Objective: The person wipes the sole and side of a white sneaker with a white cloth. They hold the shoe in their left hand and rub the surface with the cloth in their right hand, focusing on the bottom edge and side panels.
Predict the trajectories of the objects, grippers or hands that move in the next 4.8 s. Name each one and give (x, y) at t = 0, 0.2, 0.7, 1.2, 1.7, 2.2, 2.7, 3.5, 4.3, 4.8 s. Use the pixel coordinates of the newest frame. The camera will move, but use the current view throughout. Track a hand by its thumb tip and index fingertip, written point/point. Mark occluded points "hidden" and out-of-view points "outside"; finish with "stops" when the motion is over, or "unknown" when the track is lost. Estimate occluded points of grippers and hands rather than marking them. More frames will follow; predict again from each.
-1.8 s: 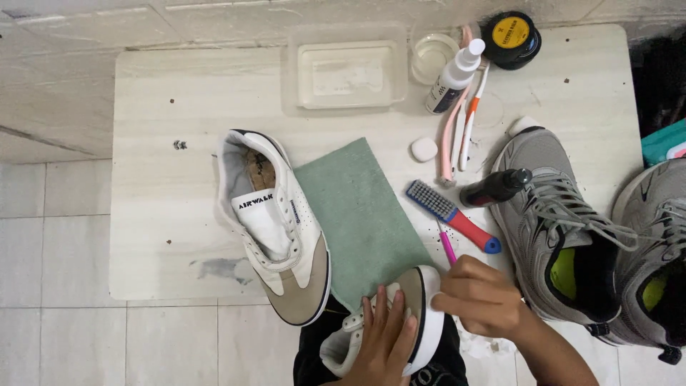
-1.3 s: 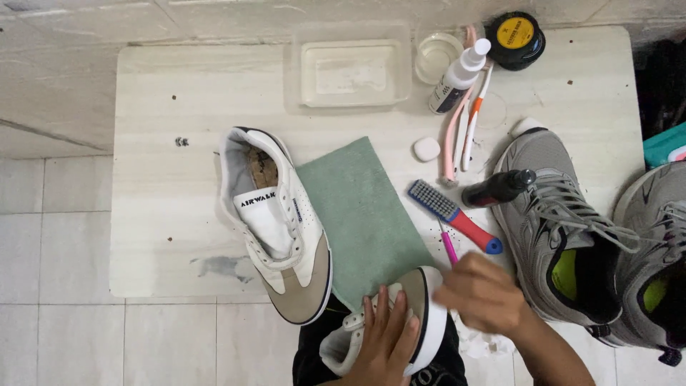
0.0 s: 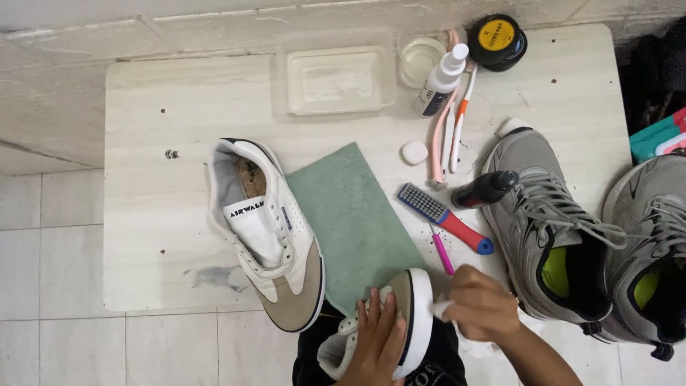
white cloth wipe: (442, 308) (442, 304) (441, 297) (438, 309) (439, 307) (437, 296) (431, 319) (447, 349) (441, 359) (440, 346)
left hand: (409, 380)/(402, 318) (410, 371)/(402, 317) (409, 377)/(403, 317) (414, 377)/(402, 316) (410, 370)/(403, 318) (408, 364)/(402, 316) (408, 361)/(402, 316) (409, 365)/(407, 316) (415, 361)/(410, 317) (416, 364)/(412, 319)
right hand: (456, 303)/(442, 305) (452, 309)/(443, 305) (445, 307)/(438, 299) (437, 311)/(435, 307) (444, 306)/(436, 303) (442, 307)/(433, 302) (437, 322)/(426, 314) (443, 354)/(441, 361) (429, 344)/(419, 329) (440, 359)/(438, 357)

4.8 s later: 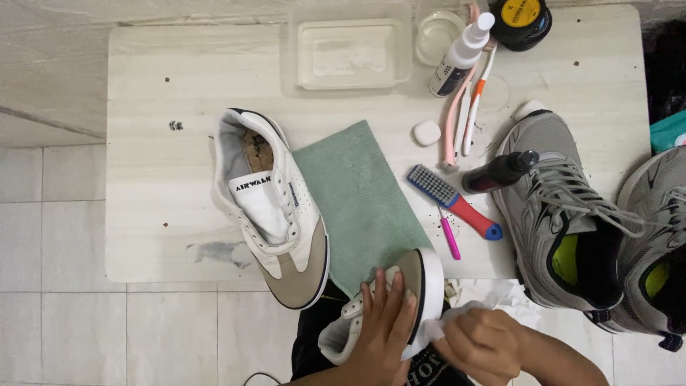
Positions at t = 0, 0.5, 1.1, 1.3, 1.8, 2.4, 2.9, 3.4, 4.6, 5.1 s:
white sneaker with beige toe: (392, 310) (392, 312) (389, 309) (388, 308) (390, 307) (388, 305) (389, 306) (388, 306) (384, 313) (382, 294)
white cloth wipe: (441, 324) (441, 327) (433, 329) (432, 335) (440, 326) (428, 328) (426, 328) (428, 323) (453, 302) (437, 316)
left hand: (415, 340)/(413, 296) (416, 343)/(412, 296) (402, 345)/(406, 292) (403, 341)/(407, 292) (399, 346)/(397, 283) (396, 342)/(394, 279) (399, 342)/(394, 279) (397, 341)/(393, 279) (397, 348)/(387, 278) (404, 319)/(365, 232)
right hand: (440, 336)/(437, 334) (434, 345)/(429, 342) (429, 341)/(429, 339) (424, 350)/(420, 347) (443, 342)/(444, 331) (427, 335)/(426, 336) (425, 329)/(423, 335) (427, 324)/(422, 331) (467, 288)/(460, 288) (458, 291)/(451, 281)

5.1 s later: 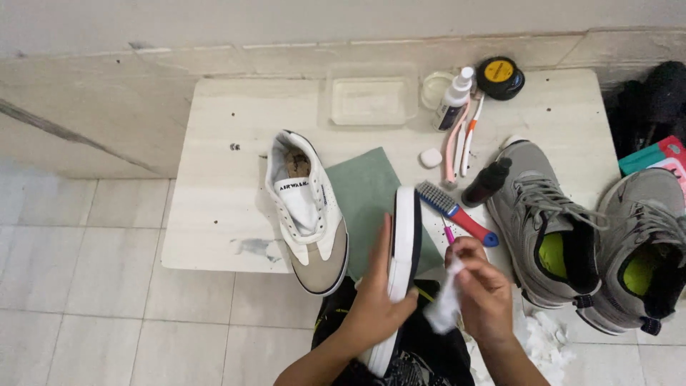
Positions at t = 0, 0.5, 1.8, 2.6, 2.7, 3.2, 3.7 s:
white sneaker with beige toe: (398, 273) (398, 267) (386, 259) stops
white cloth wipe: (445, 299) (443, 281) (437, 261) (438, 261) (440, 261) (443, 253) (443, 255)
small black spray bottle: (486, 183) (486, 183) (490, 293) (449, 289) (447, 292) (448, 285) (449, 286)
left hand: (416, 293)/(385, 217) (423, 263)/(444, 229) (432, 246)/(416, 250) (428, 242)/(409, 254) (429, 243)/(409, 254) stops
right hand: (462, 277)/(456, 269) (451, 259)/(444, 256) (485, 293)/(515, 259) (442, 294)/(452, 267) (439, 293)/(449, 269) (442, 285)/(450, 265) (442, 284)/(452, 265)

